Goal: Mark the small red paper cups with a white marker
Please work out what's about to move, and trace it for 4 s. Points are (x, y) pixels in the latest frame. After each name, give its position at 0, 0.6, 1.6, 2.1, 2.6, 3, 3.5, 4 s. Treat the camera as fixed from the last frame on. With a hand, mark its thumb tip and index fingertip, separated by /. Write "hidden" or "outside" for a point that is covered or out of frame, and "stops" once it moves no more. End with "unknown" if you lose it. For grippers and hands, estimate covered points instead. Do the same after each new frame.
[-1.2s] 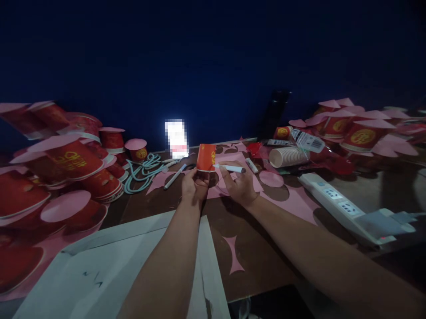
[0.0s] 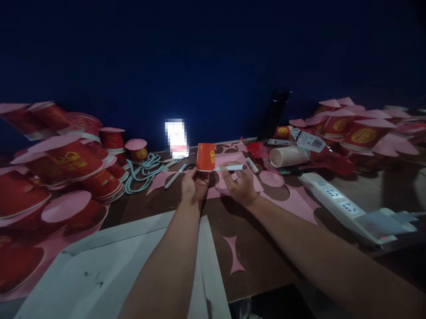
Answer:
small red paper cup: (206, 157) (207, 152) (210, 155) (213, 154) stops
left hand: (197, 168)/(196, 167) (200, 166)/(200, 164) (213, 166)/(210, 168) (217, 167)/(215, 167) stops
right hand: (223, 169)/(220, 167) (224, 164)/(224, 162) (231, 163)/(228, 155) (224, 168)/(221, 161) stops

